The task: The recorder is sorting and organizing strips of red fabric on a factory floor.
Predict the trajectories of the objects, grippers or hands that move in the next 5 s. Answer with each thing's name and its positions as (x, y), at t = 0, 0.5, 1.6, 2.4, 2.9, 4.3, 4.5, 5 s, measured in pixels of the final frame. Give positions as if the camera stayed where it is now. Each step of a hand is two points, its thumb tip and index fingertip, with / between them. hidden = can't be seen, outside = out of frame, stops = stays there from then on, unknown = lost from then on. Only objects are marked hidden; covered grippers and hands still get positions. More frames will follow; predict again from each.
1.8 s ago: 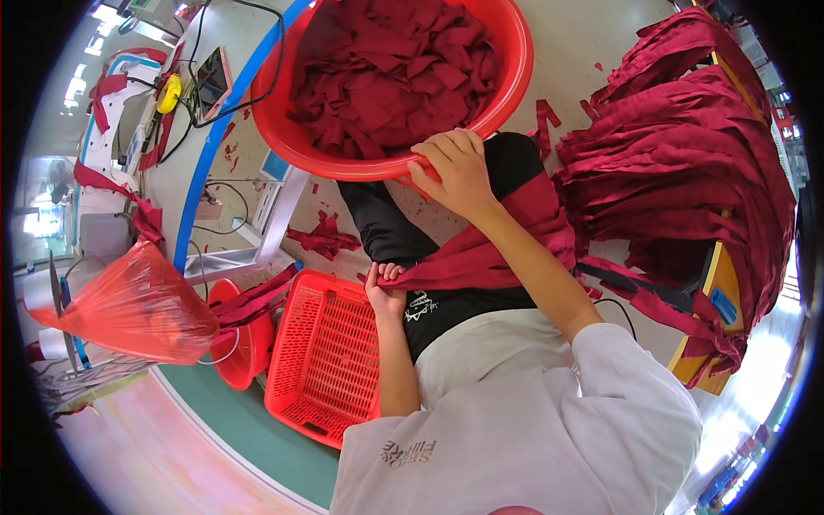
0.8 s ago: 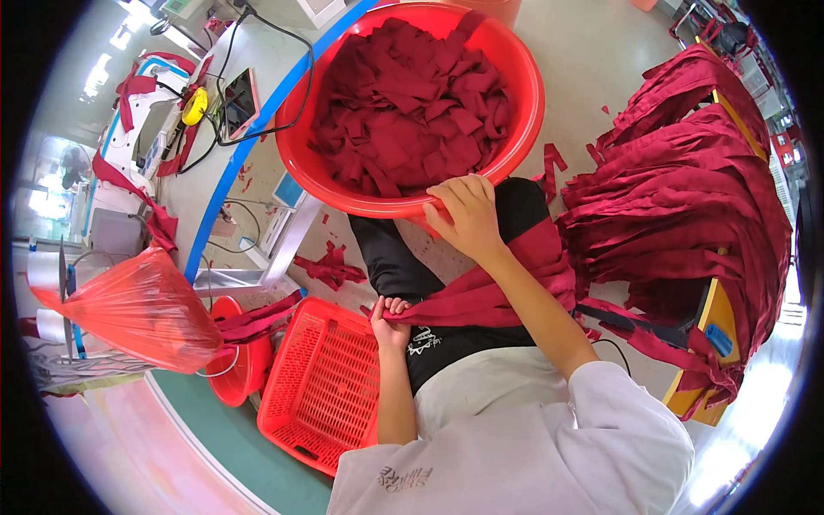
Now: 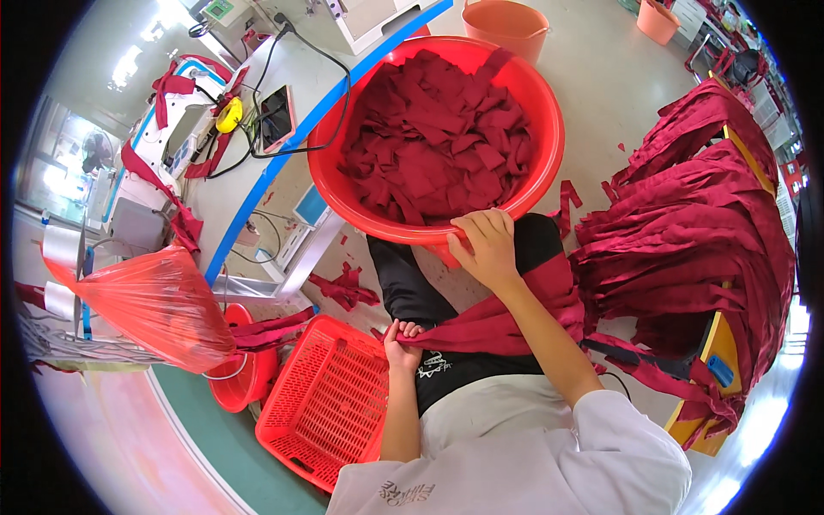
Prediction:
bundle of red fabric strips: (497, 324) (500, 323) (500, 302) (510, 302) (492, 316) stops
right hand: (455, 237)/(462, 223) (455, 237)/(463, 224) (445, 237)/(455, 229) (444, 236)/(456, 230) (437, 218)/(448, 220) (422, 194)/(420, 168) (419, 200)/(413, 166) (421, 199)/(422, 193)

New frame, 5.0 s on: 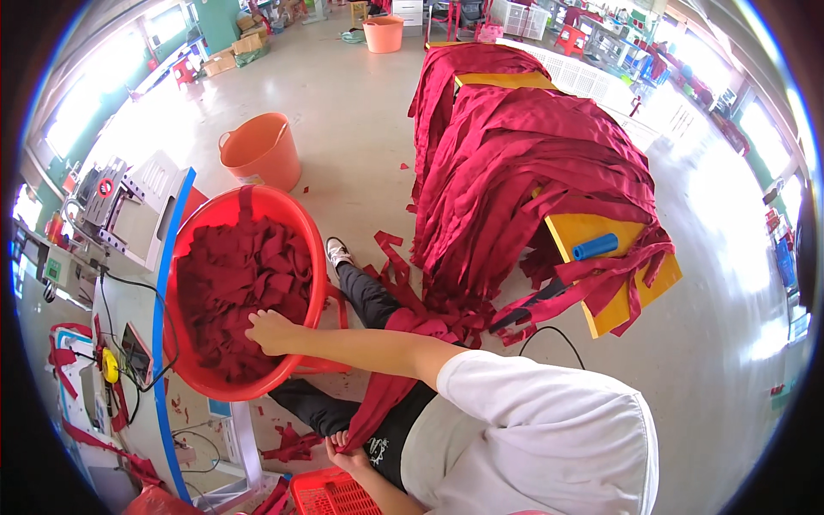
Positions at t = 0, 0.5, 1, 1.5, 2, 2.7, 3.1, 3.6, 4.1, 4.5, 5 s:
bundle of red fabric strips: (393, 380) (393, 379) (394, 379) (394, 378) (393, 378) (401, 382) (403, 357) stops
single red fabric strip: hidden hidden hidden hidden (240, 341) (290, 360) (278, 389) (276, 394) (272, 391) (271, 388) (268, 395)
right hand: (266, 347)/(264, 341) (276, 357)/(270, 349) (257, 344)/(258, 342) (247, 340)/(245, 340) (248, 347)/(241, 340) (349, 377)/(342, 382) (367, 434)/(351, 446) (387, 445)/(381, 448) (348, 420)/(345, 415) (328, 383)/(339, 383) (332, 404)/(331, 405)

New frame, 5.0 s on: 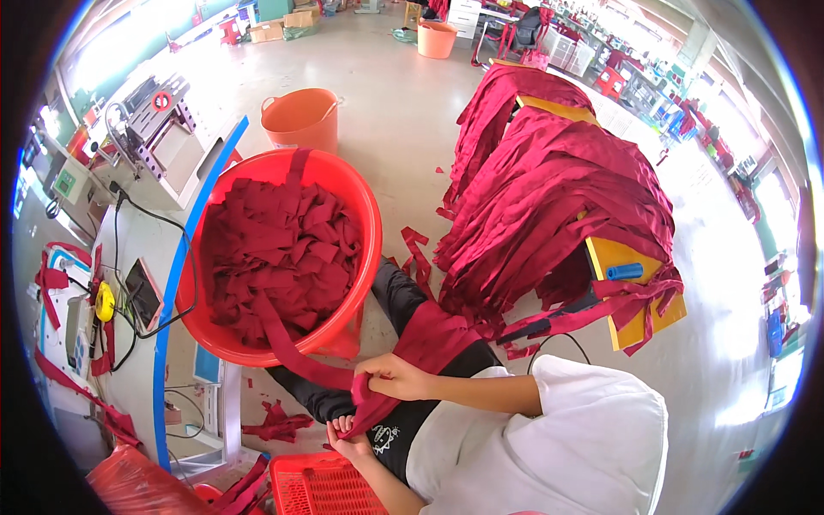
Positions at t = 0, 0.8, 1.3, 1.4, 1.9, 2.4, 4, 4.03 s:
bundle of red fabric strips: (425, 345) (412, 335) (412, 337) (404, 341) (421, 355) hidden (412, 371) (411, 369)
single red fabric strip: (296, 362) (378, 355) (468, 360) (498, 361) (388, 412) (368, 437) (358, 419) (358, 417)
left hand: (328, 421)/(336, 429) (344, 360)/(343, 370) (390, 337)/(385, 347) (386, 339)/(382, 349) (334, 418)/(343, 428) unknown
right hand: (366, 381)/(364, 381) (399, 439)/(398, 442) (488, 478)/(485, 462) (526, 467)/(519, 453) (540, 482)/(583, 485) (472, 506)/(504, 493) (533, 513)/(500, 496) (531, 513)/(500, 496)

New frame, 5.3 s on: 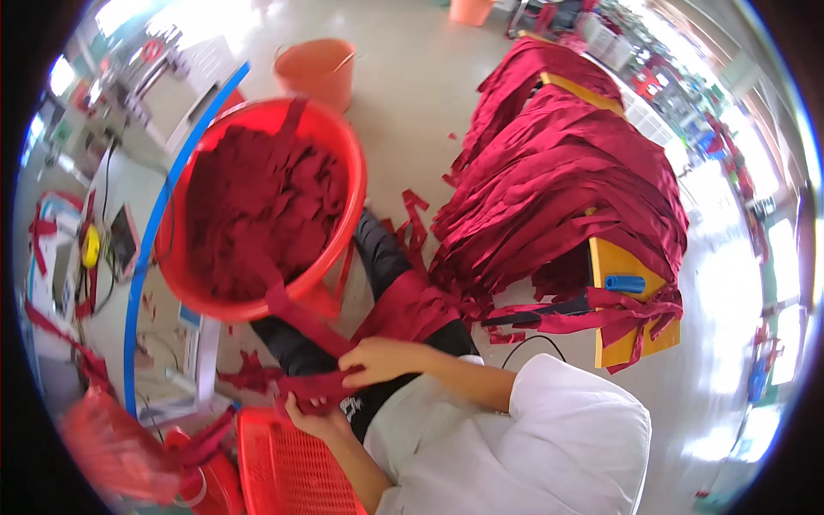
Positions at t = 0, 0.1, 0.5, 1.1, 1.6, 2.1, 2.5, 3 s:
bundle of red fabric strips: (393, 324) (382, 327) (353, 359) (336, 368) (359, 369) (350, 360) (371, 345) (389, 334)
single red fabric strip: (309, 324) (305, 331) (300, 305) (294, 303) (302, 300) (360, 252) (454, 299) hidden
left hand: (289, 393)/(302, 395) (289, 395)/(299, 393) (328, 367)/(354, 367) (333, 378)/(356, 352) (344, 363)/(360, 348) (265, 401)/(286, 410) (269, 385)/(284, 391) (291, 393)/(304, 397)
right hand: (349, 384)/(354, 374) (357, 382)/(359, 374) (353, 359)/(356, 364) (342, 373)/(335, 377) (361, 375)/(364, 368) (447, 300)/(450, 291) (516, 334)/(519, 331) (347, 193)/(344, 188)

